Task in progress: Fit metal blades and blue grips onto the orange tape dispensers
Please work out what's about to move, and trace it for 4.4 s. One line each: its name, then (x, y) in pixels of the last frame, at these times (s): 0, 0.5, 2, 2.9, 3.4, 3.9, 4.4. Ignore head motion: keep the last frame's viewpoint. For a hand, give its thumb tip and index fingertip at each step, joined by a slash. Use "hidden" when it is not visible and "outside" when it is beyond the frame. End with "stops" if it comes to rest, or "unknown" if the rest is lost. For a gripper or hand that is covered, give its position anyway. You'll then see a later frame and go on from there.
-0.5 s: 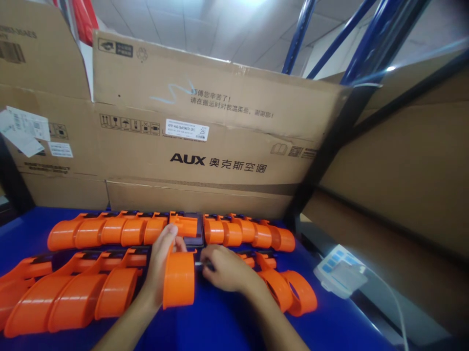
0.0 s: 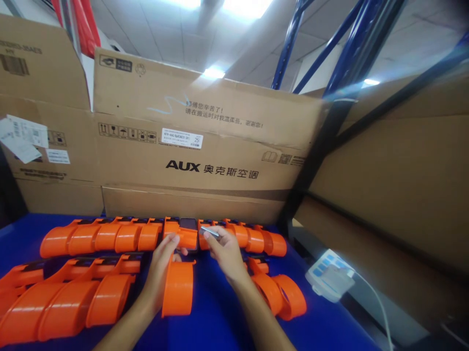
orange tape dispenser: (179, 276) (178, 277) (164, 263) (187, 281) (191, 291) (191, 293) (194, 296)
small metal blade: (211, 232) (209, 235) (173, 221) (187, 234) (193, 239) stops
dark blue plastic grip: hidden hidden (185, 277) (201, 237) (199, 245) stops
left hand: (179, 234)/(181, 243) (181, 236)/(183, 249) (165, 227)/(170, 242) (189, 242)/(186, 247) (194, 250)/(195, 249) (194, 252)/(195, 251) (198, 256)/(198, 249)
right hand: (205, 231)/(203, 231) (203, 234)/(202, 236) (184, 280)/(182, 275) (207, 240)/(205, 236) (203, 248)/(201, 246) (203, 251)/(199, 248) (208, 254)/(203, 250)

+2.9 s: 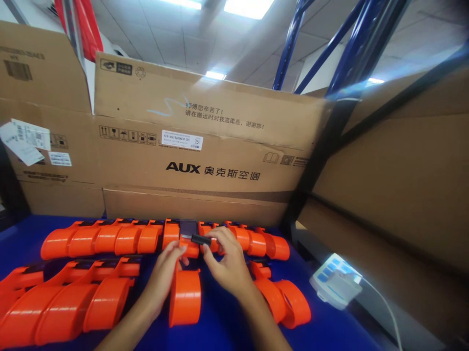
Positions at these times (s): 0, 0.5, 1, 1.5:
orange tape dispenser: (186, 286) (189, 296) (190, 298) (192, 301)
small metal blade: (186, 237) (192, 243) stops
dark blue plastic grip: (201, 240) (198, 248) stops
left hand: (188, 245)/(186, 251) (193, 253)/(194, 252) (194, 255)/(195, 254) (197, 260)/(198, 253)
right hand: (207, 243)/(205, 239) (203, 252)/(200, 249) (203, 254)/(199, 251) (207, 258)/(203, 254)

